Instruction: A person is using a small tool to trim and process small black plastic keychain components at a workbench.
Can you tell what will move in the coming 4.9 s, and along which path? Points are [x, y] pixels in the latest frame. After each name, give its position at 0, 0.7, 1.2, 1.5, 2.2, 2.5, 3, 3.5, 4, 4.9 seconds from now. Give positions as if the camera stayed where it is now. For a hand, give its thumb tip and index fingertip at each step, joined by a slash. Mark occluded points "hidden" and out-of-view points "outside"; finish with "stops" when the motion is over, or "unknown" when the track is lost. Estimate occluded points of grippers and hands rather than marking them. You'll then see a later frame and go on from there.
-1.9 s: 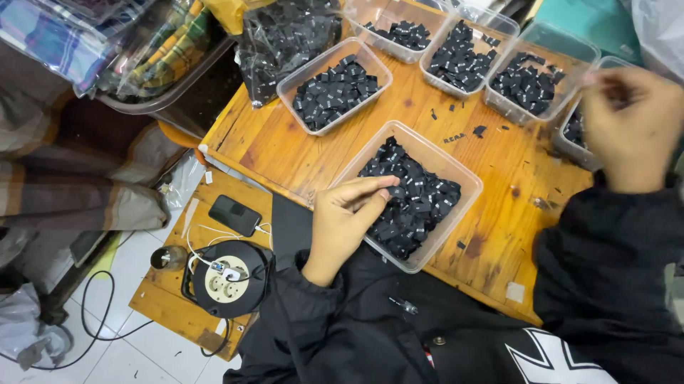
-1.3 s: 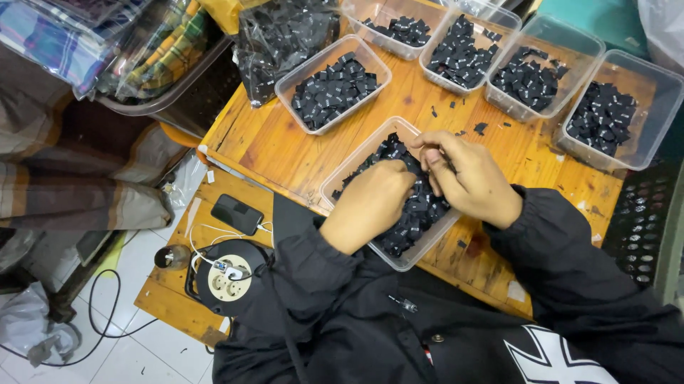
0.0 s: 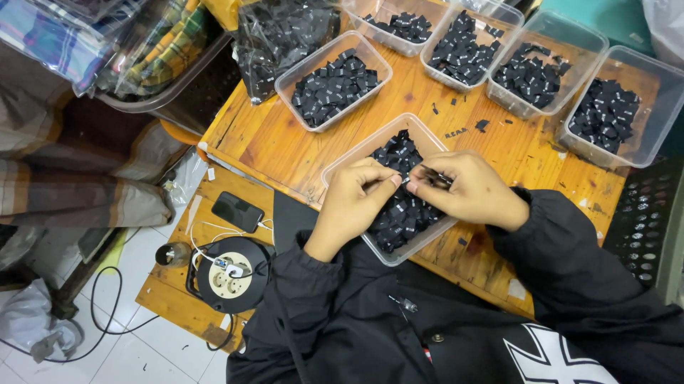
black thread snips: [434, 177] [453, 149] [453, 148] [455, 162] [451, 164] [449, 173] [453, 162] [446, 188] [435, 192] [431, 192]
small black tag: hidden hidden hidden [409, 175] [400, 174] [394, 168] [400, 170] [406, 173] [415, 188] [414, 187]
left hand: [396, 179]/[403, 177] [414, 197]/[415, 192] [413, 179]/[416, 178] [403, 189]/[403, 177] [397, 178]/[399, 175] [391, 170]/[395, 168] [408, 183]/[394, 167] [402, 170]/[408, 170] [417, 195]/[416, 198] [417, 195]/[418, 195]
right hand: [412, 187]/[410, 185] [434, 150]/[421, 160] [434, 147]/[421, 157] [416, 176]/[411, 161] [423, 177]/[420, 172] [423, 183]/[421, 177] [422, 172]/[418, 169] [440, 163]/[416, 189] [428, 171]/[430, 210] [424, 177]/[442, 210]

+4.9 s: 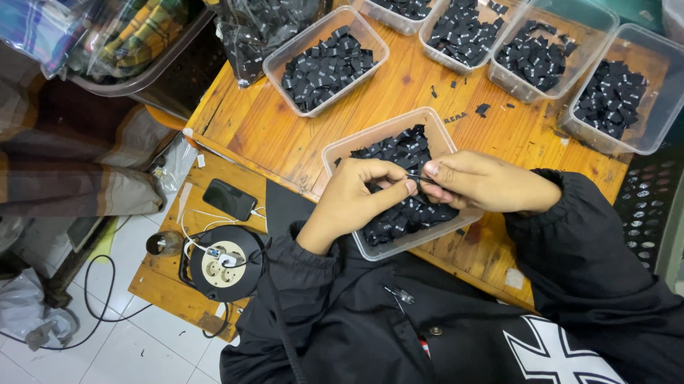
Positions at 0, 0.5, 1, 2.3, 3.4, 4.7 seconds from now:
black thread snips: [430, 181] [431, 182] [430, 182] [455, 156] [434, 170] [433, 170]
small black tag: [413, 177] [413, 178] [415, 179] [410, 158] [414, 149] [414, 149]
left hand: [415, 186]/[416, 185] [414, 187]/[415, 186] [415, 189]/[417, 187] [408, 161]/[405, 153] [411, 152]/[410, 141] [409, 153]/[408, 143]
right hand: [423, 166]/[441, 201] [422, 166]/[447, 199] [421, 164]/[443, 199] [478, 123]/[421, 152] [435, 141]/[422, 180] [432, 142]/[425, 181]

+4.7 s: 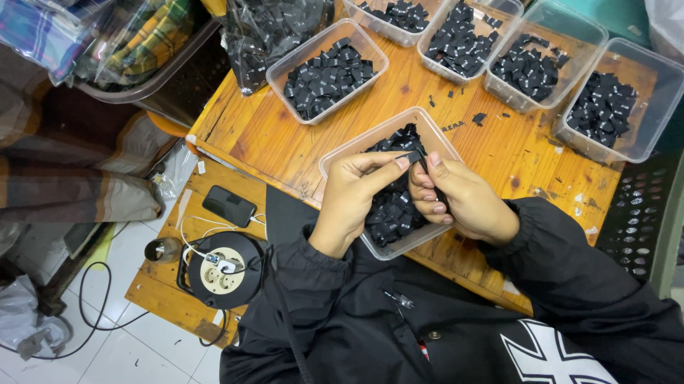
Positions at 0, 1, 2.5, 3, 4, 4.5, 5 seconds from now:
black thread snips: [432, 176] [431, 176] hidden [442, 147] [444, 158] [434, 151] [441, 149]
left hand: [409, 160]/[408, 150] [402, 162]/[403, 151] [376, 159]/[380, 159] [387, 230]/[374, 220] [403, 181]/[409, 175] [398, 177]/[403, 170] [401, 174]/[402, 163]
right hand: [431, 149]/[425, 187] [432, 147]/[426, 187] [483, 38]/[491, 48] [407, 153]/[412, 154] [407, 183]/[406, 170] [412, 166]/[403, 166] [418, 167]/[410, 164]

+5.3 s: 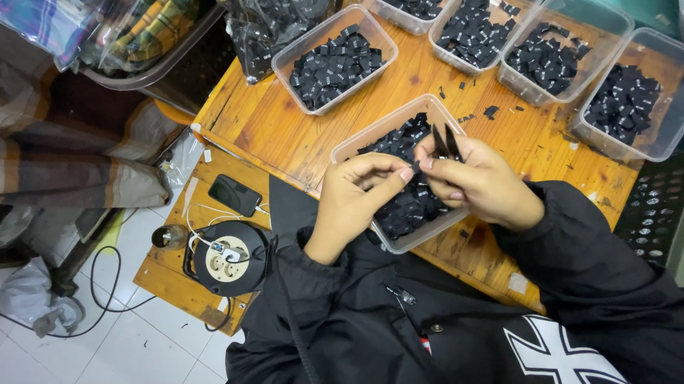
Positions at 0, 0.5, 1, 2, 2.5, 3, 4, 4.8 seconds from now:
black thread snips: [447, 146] [430, 180] [431, 182] [431, 179] [440, 161] [443, 149] [446, 149] [430, 184]
left hand: [408, 173]/[408, 166] [398, 161]/[400, 155] [404, 163]/[404, 155] [397, 166]/[404, 160] [401, 166]/[403, 160] [397, 165]/[399, 165] [409, 177]/[408, 169] [402, 175]/[400, 171]
right hand: [423, 160]/[416, 160] [429, 149]/[412, 193] [424, 145]/[418, 196] [424, 141]/[419, 192] [444, 128]/[416, 166] [415, 168]/[411, 165] [415, 167]/[412, 165] [419, 160]/[411, 205]

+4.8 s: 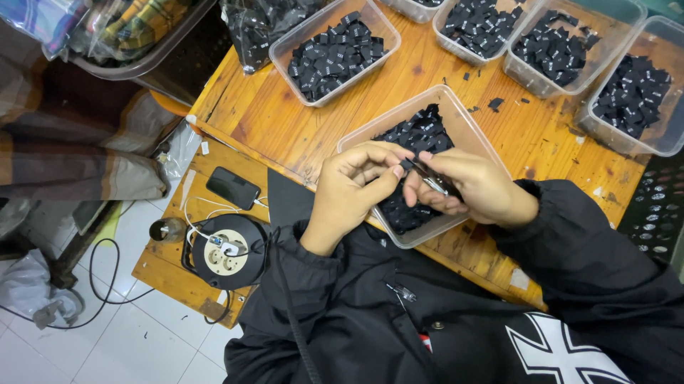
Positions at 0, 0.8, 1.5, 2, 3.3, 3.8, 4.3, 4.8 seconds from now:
black thread snips: [433, 179] [422, 177] [418, 175] [417, 177] [438, 150] [471, 133] [491, 123] [473, 127]
left hand: [405, 169]/[402, 165] [405, 176]/[401, 171] [404, 177]/[402, 172] [403, 180]/[403, 174] [352, 73]/[350, 73] [417, 182]/[410, 169] [429, 149]/[423, 135] [429, 149]/[430, 139]
right hand: [421, 154]/[413, 200] [414, 150]/[422, 200] [412, 151]/[429, 195] [410, 153]/[432, 196] [417, 153]/[411, 158] [459, 112]/[443, 134] [462, 113]/[452, 123] [437, 140]/[435, 132]

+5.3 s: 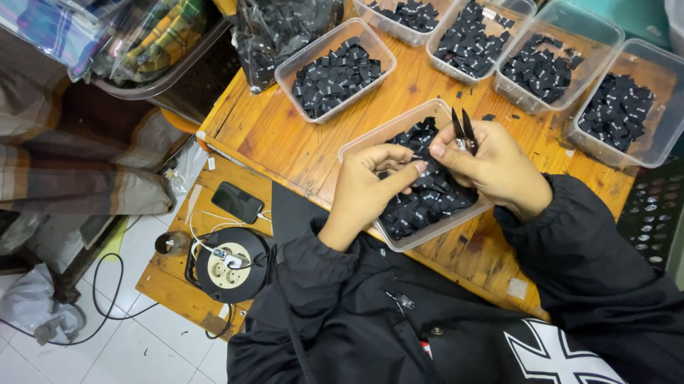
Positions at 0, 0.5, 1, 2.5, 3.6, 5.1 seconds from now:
black thread snips: [465, 133] [468, 123] [460, 135] [463, 130] [439, 163] [449, 142]
left hand: [422, 165]/[417, 153] [408, 155]/[409, 150] [408, 155]/[410, 147] [405, 161]/[414, 139] [414, 152]/[413, 142] [416, 152]/[413, 145]
right hand: [430, 149]/[431, 147] [439, 138]/[438, 141] [429, 153]/[427, 146] [435, 145]/[433, 140] [435, 138]/[422, 170] [419, 154]/[420, 145]

